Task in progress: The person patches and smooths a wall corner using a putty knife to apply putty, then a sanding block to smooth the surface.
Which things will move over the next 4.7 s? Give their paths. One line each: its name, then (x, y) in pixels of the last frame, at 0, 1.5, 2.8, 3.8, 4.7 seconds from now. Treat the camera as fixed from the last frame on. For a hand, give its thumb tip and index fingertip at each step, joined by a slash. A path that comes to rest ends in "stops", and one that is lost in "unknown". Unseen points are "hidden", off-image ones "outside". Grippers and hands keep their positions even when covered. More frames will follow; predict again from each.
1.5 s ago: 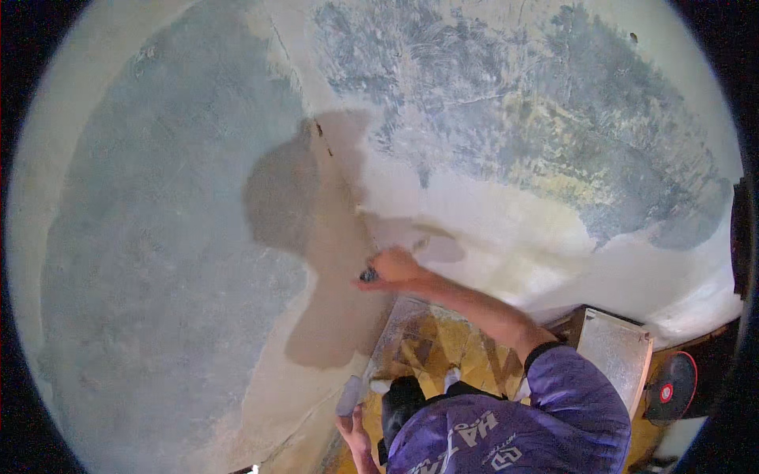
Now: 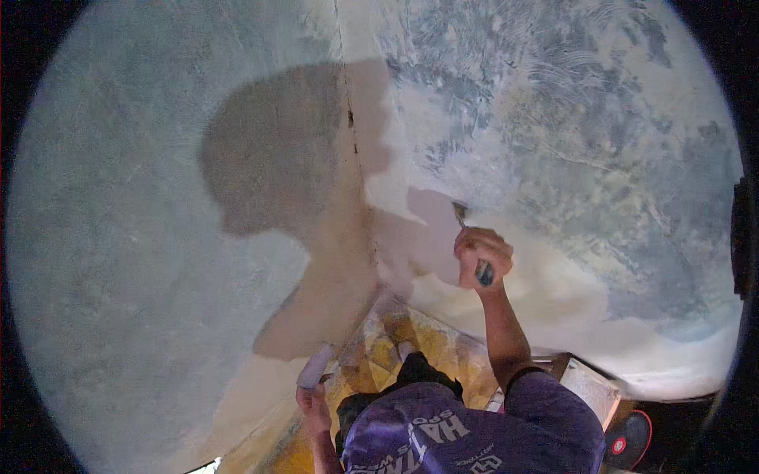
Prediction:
putty knife with dark handle: (471, 239) (456, 244) (407, 397) (544, 417) (618, 358)
flat grey sanding block: (315, 367) (346, 353) (345, 388) (408, 407) (435, 435)
left hand: (315, 387)/(310, 373) (354, 368)/(348, 357) (358, 416)/(353, 387) (408, 422)/(404, 406) (443, 448)/(432, 436)
right hand: (461, 253)/(470, 267) (436, 291)/(437, 289) (413, 408)/(415, 403) (543, 418)/(544, 411) (613, 373)/(604, 368)

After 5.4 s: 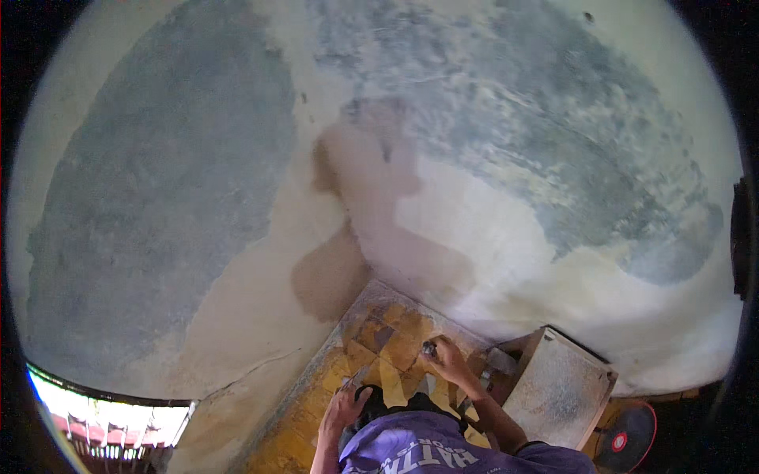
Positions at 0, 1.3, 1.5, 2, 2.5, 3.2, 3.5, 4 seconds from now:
putty knife with dark handle: (427, 345) (372, 255) (373, 209) (377, 183) (356, 259) (314, 211) (317, 210) (359, 182)
flat grey sanding block: (352, 380) (289, 323) (297, 310) (296, 309) (286, 327) (290, 308) (291, 306) (286, 317)
left hand: (368, 392)/(360, 378) (293, 331)/(295, 325) (299, 319)/(299, 316) (300, 318)/(302, 310) (288, 339)/(286, 331) (293, 320)/(293, 312) (296, 319)/(296, 311) (288, 328)/(289, 323)
right hand: (424, 350)/(431, 345) (362, 265)/(374, 256) (376, 224)/(383, 215) (376, 196)/(381, 189) (355, 260)/(360, 251) (308, 219)/(316, 212) (324, 213)/(324, 208) (340, 206)/(337, 200)

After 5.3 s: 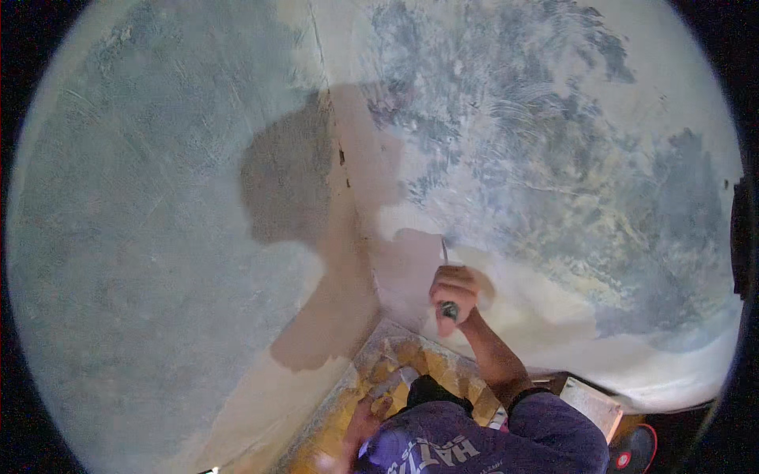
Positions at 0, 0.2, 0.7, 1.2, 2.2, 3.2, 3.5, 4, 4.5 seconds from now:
putty knife with dark handle: (447, 275) (440, 291) (436, 307) (435, 300) (390, 384) (448, 346) (434, 309) (449, 294) (425, 295)
flat grey sanding block: (387, 386) (381, 380) (376, 365) (382, 365) (328, 413) (315, 387) (323, 382) (358, 393) (373, 386)
left hand: (386, 401)/(382, 392) (386, 394)/(381, 385) (383, 378)/(376, 374) (390, 381)/(383, 373) (337, 415)/(333, 406) (323, 401)/(319, 392) (332, 394)/(326, 384) (366, 407)/(363, 393) (380, 398)/(376, 389)
right hand: (422, 325)/(435, 312) (429, 330)/(433, 320) (428, 348)/(425, 334) (444, 340)/(439, 333) (378, 392)/(388, 376) (425, 342)/(436, 347) (435, 352)/(421, 333) (427, 321)/(426, 307) (405, 346)/(414, 328)

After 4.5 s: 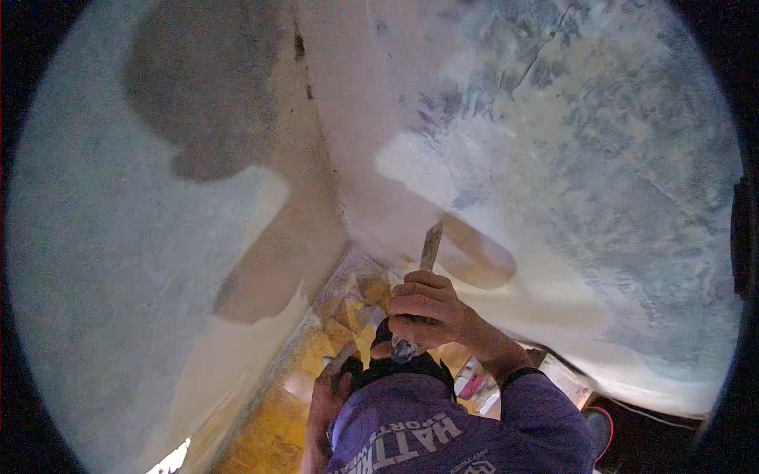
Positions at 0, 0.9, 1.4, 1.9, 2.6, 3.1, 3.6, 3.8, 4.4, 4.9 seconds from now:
putty knife with dark handle: (422, 278) (454, 266) (444, 264) (443, 258) (444, 287) (434, 287) (431, 282) (440, 264) (385, 301) (357, 342)
flat grey sanding block: (342, 358) (334, 345) (336, 340) (334, 346) (337, 344) (334, 340) (336, 331) (338, 332) (328, 341) (307, 362)
left hand: (350, 375)/(345, 361) (348, 361)/(341, 355) (349, 359)/(339, 348) (349, 360)/(341, 350) (350, 359)/(341, 351) (349, 356)/(339, 349) (345, 348)/(338, 340) (348, 350)/(341, 341) (339, 361)/(332, 351) (314, 379)/(311, 371)
right hand: (387, 351)/(402, 328) (425, 309)/(432, 302) (424, 313)/(445, 309) (420, 315)/(438, 310) (415, 329)/(431, 325) (410, 307)/(421, 303) (408, 311)/(420, 315) (411, 312)/(429, 309) (356, 320)/(369, 309) (343, 355)/(346, 333)

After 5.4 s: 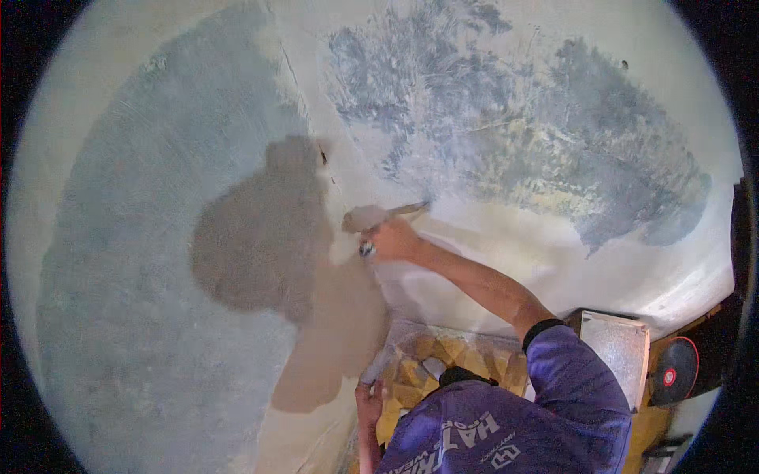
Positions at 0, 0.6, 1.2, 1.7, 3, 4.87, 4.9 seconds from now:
putty knife with dark handle: (391, 225) (396, 224) (418, 328) (411, 279) (407, 298) (409, 238) (408, 230)
flat grey sanding block: (374, 370) (361, 386) (357, 395) (369, 377) (358, 389) (346, 357) (345, 356)
left hand: (380, 382)/(377, 372) (369, 398)/(364, 390) (362, 405)/(359, 399) (377, 386)/(372, 381) (367, 397)/(362, 390) (354, 369)/(347, 360) (354, 369)/(346, 361)
right hand: (373, 256)/(368, 244) (376, 251)/(374, 238) (409, 336)/(411, 324) (398, 288)/(403, 281) (400, 305)/(402, 297) (382, 261)/(387, 256) (383, 253)/(388, 249)

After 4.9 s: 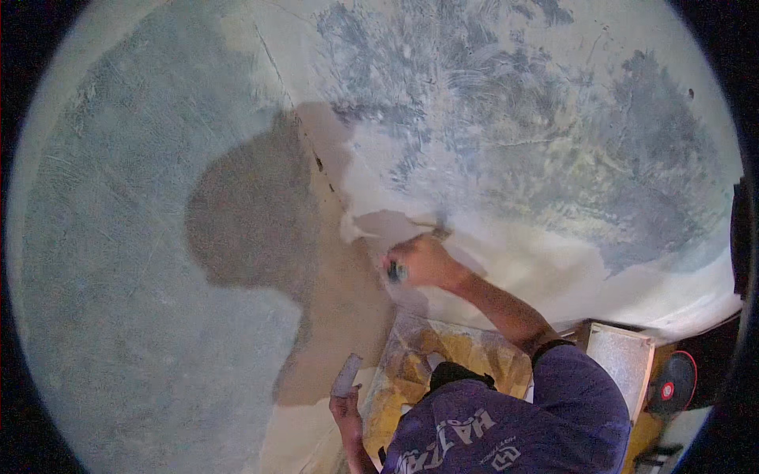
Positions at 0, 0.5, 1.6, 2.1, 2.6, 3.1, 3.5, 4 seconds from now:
putty knife with dark handle: (416, 249) (418, 265) (479, 358) (512, 332) (529, 339) (501, 346) (491, 351) (479, 349)
flat grey sanding block: (346, 376) (345, 386) (420, 353) (415, 227) (413, 233) (410, 264) (391, 233) (359, 181)
left hand: (355, 391)/(347, 380) (353, 398)/(348, 388) (437, 369)/(427, 348) (457, 257)/(426, 234) (463, 260)/(446, 238) (425, 282)/(406, 270) (389, 246)/(390, 239) (383, 191)/(363, 157)
right hand: (387, 275)/(393, 269) (393, 281)/(392, 272) (469, 362)/(480, 363) (503, 334)/(512, 338) (521, 340)/(527, 345) (491, 345)/(499, 353) (480, 351)/(488, 357) (471, 348)/(480, 353)

